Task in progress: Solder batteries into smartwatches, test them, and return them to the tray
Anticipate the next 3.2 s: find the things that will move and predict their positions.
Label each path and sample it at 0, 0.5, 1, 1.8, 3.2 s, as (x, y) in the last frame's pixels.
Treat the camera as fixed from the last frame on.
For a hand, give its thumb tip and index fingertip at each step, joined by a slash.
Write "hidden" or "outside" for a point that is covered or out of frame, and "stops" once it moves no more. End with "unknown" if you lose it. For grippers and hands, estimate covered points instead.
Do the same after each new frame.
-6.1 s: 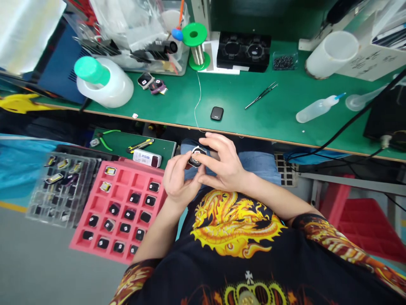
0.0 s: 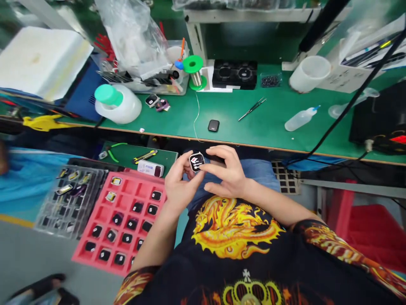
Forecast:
right hand: (206, 190)/(202, 168) (207, 176)/(205, 156) (207, 185)/(205, 165) (205, 189)/(202, 167) (204, 186)/(203, 165)

